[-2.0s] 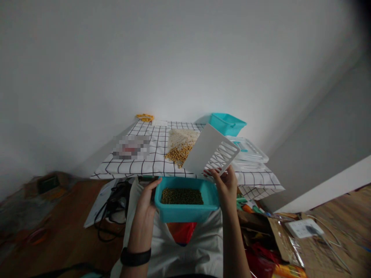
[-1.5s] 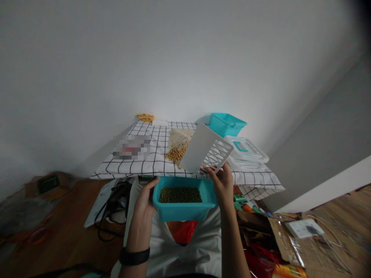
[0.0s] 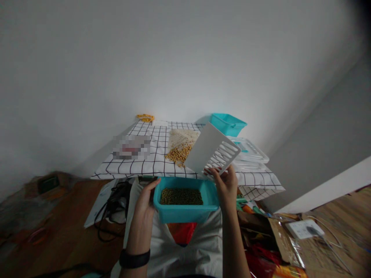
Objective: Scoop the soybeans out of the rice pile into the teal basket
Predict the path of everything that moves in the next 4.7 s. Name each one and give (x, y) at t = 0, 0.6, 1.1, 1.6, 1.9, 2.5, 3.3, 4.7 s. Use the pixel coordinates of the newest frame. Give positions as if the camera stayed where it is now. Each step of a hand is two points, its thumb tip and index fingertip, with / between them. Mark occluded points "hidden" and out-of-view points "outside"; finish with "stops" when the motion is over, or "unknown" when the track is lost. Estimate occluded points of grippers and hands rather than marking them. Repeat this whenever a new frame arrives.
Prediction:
white slotted plastic panel: (212, 151) (210, 150) (208, 152) (209, 155) (212, 157) (210, 154) (207, 153) (202, 149)
right hand: (212, 168)/(213, 165) (212, 167)/(212, 163) (210, 170)/(211, 166) (212, 172)/(213, 168) (214, 173)/(216, 169) (211, 172)/(212, 169) (210, 171)/(211, 168) (204, 166)/(205, 161)

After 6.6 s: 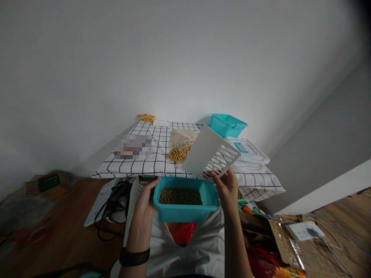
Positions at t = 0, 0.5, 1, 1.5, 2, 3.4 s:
white slotted plastic panel: (210, 152) (202, 151) (204, 154) (219, 150) (236, 159) (218, 157)
right hand: (211, 171)/(212, 165) (205, 168)/(207, 163) (207, 171)/(208, 164) (217, 168)/(219, 164) (232, 170)/(234, 169) (218, 171)/(219, 169)

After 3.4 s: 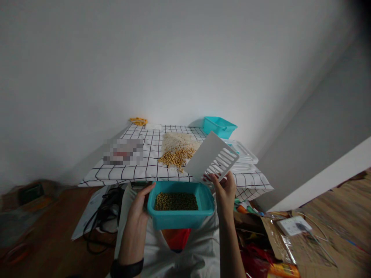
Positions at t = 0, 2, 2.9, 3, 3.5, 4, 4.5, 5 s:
white slotted plastic panel: (211, 159) (205, 158) (206, 156) (206, 156) (201, 156) (201, 157) (212, 154) (219, 142)
right hand: (212, 174)/(212, 171) (208, 174)/(208, 170) (207, 172)/(208, 169) (207, 172)/(207, 168) (203, 173)/(204, 169) (204, 174)/(204, 172) (212, 169)/(213, 166) (221, 151)/(221, 149)

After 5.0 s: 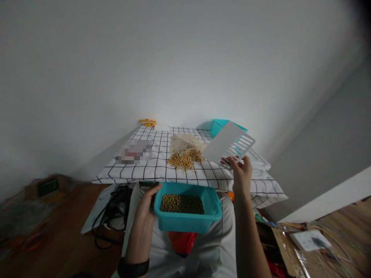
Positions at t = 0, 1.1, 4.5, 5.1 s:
white slotted plastic panel: (228, 145) (209, 145) (232, 158) (251, 172)
right hand: (231, 154)/(230, 152) (213, 155)/(212, 152) (258, 171)/(249, 170) (253, 184)/(250, 186)

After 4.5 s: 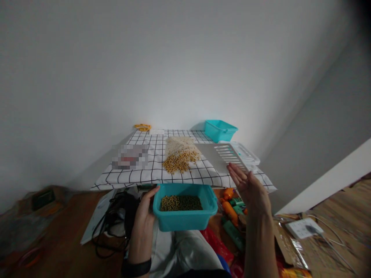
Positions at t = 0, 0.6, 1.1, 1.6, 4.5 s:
white slotted plastic panel: (223, 157) (242, 169) (220, 162) (216, 162) (197, 154)
right hand: (247, 167)/(239, 168) (244, 180)/(242, 182) (215, 173)/(213, 172) (215, 176)/(214, 175) (196, 172)/(196, 173)

